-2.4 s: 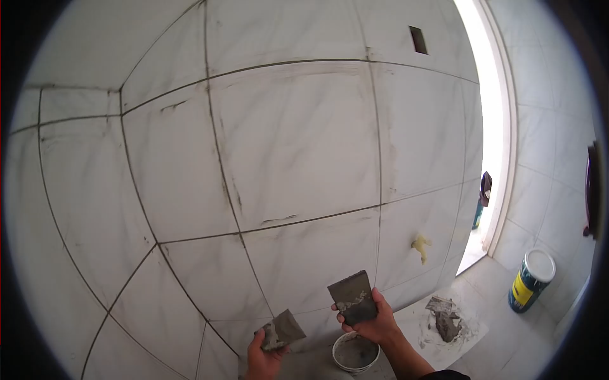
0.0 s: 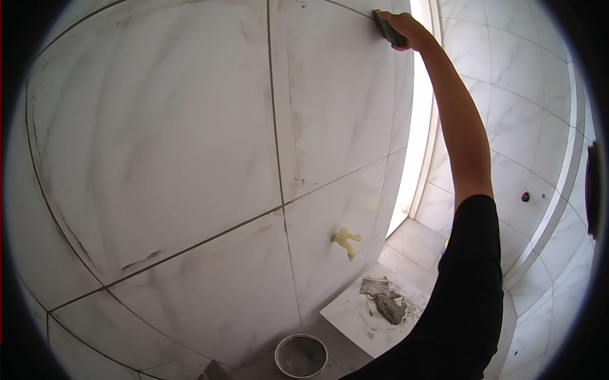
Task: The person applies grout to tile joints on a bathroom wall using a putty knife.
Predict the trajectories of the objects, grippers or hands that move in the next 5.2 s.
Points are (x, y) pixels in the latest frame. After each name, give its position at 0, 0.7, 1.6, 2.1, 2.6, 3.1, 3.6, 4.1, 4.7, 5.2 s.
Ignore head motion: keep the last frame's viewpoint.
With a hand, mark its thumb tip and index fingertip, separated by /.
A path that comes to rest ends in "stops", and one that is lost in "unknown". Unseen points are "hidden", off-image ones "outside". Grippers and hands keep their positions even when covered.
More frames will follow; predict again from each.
dark grout-covered scraper: (387, 29) (400, 37) (401, 42) (356, 7) (353, 17) (339, 2) (356, 25) outside (355, 17) outside
gray grout-loaded putty knife: (215, 371) (205, 372) (206, 377) outside outside outside outside outside outside outside
left hand: outside/(209, 377) (186, 379)/(197, 373) outside/(196, 376) outside outside outside outside outside outside outside
right hand: (383, 10)/(388, 24) (400, 25)/(404, 38) (394, 32)/(398, 44) outside (346, 25)/(358, 14) outside (353, 25)/(359, 30) outside outside/(348, 10) outside

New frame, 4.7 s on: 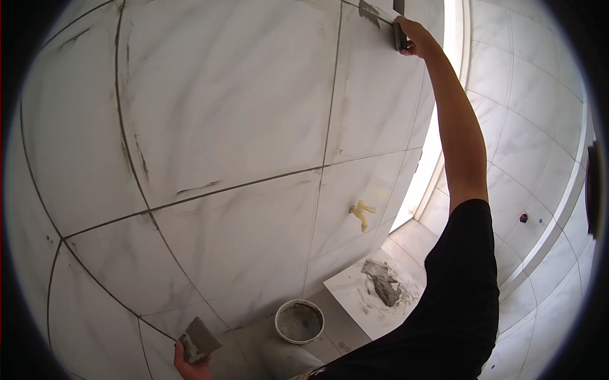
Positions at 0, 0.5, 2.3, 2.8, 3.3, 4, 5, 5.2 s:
dark grout-covered scraper: (400, 36) outside hidden (429, 52) (407, 30) outside (335, 83) (330, 170)
gray grout-loaded putty knife: (199, 340) (204, 340) hidden (186, 319) (183, 338) (183, 370) (193, 362) (198, 365)
right hand: (394, 17)/(395, 30) (366, 4)/outside unknown

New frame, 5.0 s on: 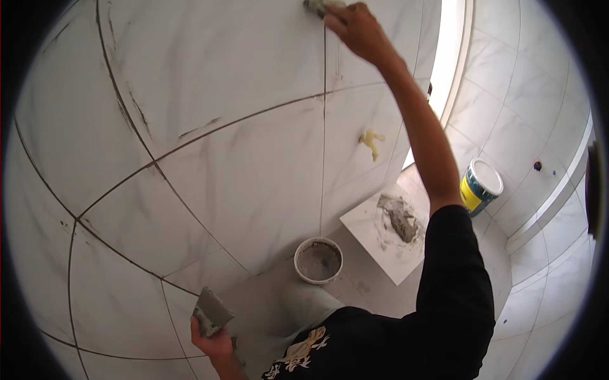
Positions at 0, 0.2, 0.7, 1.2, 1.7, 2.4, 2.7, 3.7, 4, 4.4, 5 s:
dark grout-covered scraper: (324, 9) (330, 93) (419, 100) (421, 100) (398, 100) (414, 87) (400, 83) (418, 88) (385, 94) (388, 90) (385, 99)
gray grout-loaded putty knife: (212, 313) (217, 315) (220, 305) (223, 287) (221, 286) (212, 303) (221, 290) (221, 290) (222, 292) (226, 290) (224, 285)
left hand: (191, 320)/(197, 307) (196, 321)/(204, 310) (200, 309)/(207, 300) (202, 290)/(210, 281) (199, 289)/(209, 281) (192, 303)/(199, 295) (200, 292)/(208, 284) (200, 290)/(209, 283) (200, 293)/(209, 285) (204, 289)/(213, 282) (203, 285)/(213, 277)
right hand: (328, 22)/(327, 4) (333, 106)/(335, 87) (412, 107)/(423, 94) (414, 100)/(417, 97) (396, 103)/(402, 93) (417, 77)/(414, 85) (404, 74)/(401, 82) (418, 84)/(415, 91) (388, 91)/(384, 91) (383, 102)/(392, 86) (387, 106)/(387, 95)

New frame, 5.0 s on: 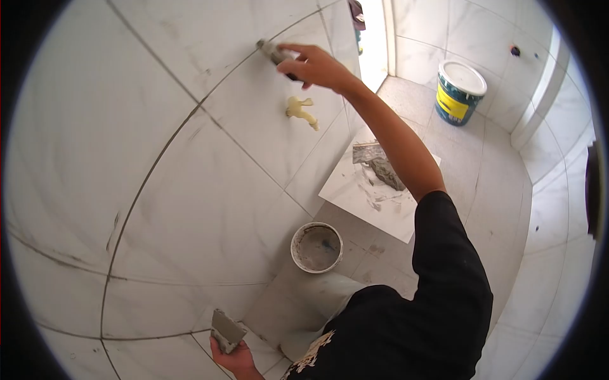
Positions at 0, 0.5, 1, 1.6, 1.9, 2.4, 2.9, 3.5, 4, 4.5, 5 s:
dark grout-covered scraper: (280, 59) (322, 20) (326, 16) (261, 59) (288, 57) (304, 44) (248, 68) (218, 110) (257, 96) (213, 133) (254, 80)
gray grout-loaded putty knife: (227, 332) (224, 344) (226, 344) (229, 331) (241, 343) (233, 348) (230, 351) (231, 351) (235, 358) (234, 348) (245, 368)
left hand: (210, 342)/(215, 329) (222, 351)/(217, 343) (210, 351)/(214, 340) (212, 341)/(216, 328) (223, 353)/(226, 341) (218, 360)/(221, 347) (215, 361)/(217, 348) (216, 361)/(218, 350) (220, 370)/(222, 360) (218, 361)/(221, 349) (231, 379)/(233, 369)
right hand: (285, 68)/(283, 50) (320, 34)/(330, 15) (324, 2)/(328, 12) (254, 51)/(264, 63) (282, 74)/(288, 40) (298, 47)/(300, 43) (248, 95)/(251, 59) (217, 122)/(229, 89) (262, 106)/(258, 82) (212, 158)/(217, 118) (247, 97)/(256, 65)

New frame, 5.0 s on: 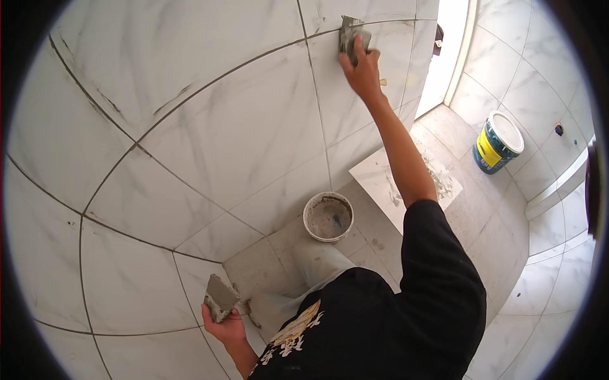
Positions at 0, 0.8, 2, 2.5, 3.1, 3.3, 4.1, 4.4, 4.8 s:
dark grout-covered scraper: (354, 44) (247, 84) (312, 187) (293, 216) (336, 180) (336, 164) (316, 149) (320, 154) (327, 137)
gray grout-loaded putty knife: (221, 297) (218, 281) (225, 232) (253, 215) (261, 245) (256, 270) (233, 288) (232, 290) (231, 296)
left hand: (201, 305)/(208, 295) (196, 289)/(204, 278) (198, 247)/(206, 230) (251, 237)/(239, 207) (261, 254)/(255, 240) (255, 278)/(248, 267) (226, 297)/(218, 286) (226, 300)/(218, 288) (224, 306)/(219, 295)
right hand: (343, 53)/(360, 35) (251, 89)/(270, 68) (321, 187)/(305, 183) (312, 195)/(280, 214) (356, 173)/(326, 178) (339, 166)/(335, 158) (305, 150)/(317, 148) (317, 151)/(318, 152) (336, 126)/(324, 130)

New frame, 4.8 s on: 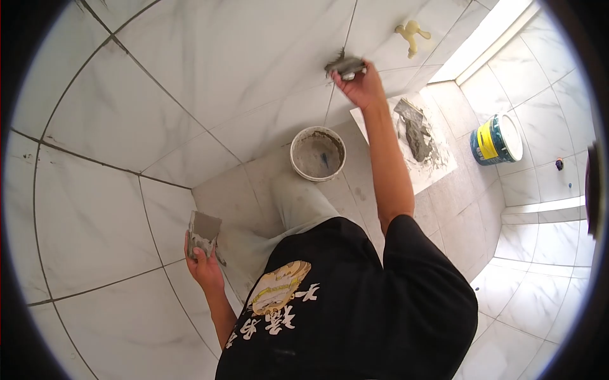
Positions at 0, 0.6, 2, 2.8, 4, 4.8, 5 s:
dark grout-covered scraper: (346, 67) (342, 39) (364, 38) outside outside (327, 128) (323, 114)
gray grout-loaded putty knife: (203, 235) (201, 235) (196, 233) (191, 229) (222, 209) (281, 126) (274, 125)
left hand: (194, 248)/(188, 232) (191, 249)/(184, 232) (186, 249)/(182, 232) (181, 247)/(179, 230) (205, 225)/(208, 206) (266, 123)/(276, 113) (257, 124)/(267, 108)
right hand: (360, 59)/(346, 59) (331, 39)/(351, 40) (353, 42)/(363, 36) outside outside (344, 158)/(326, 119) (338, 148)/(321, 112)

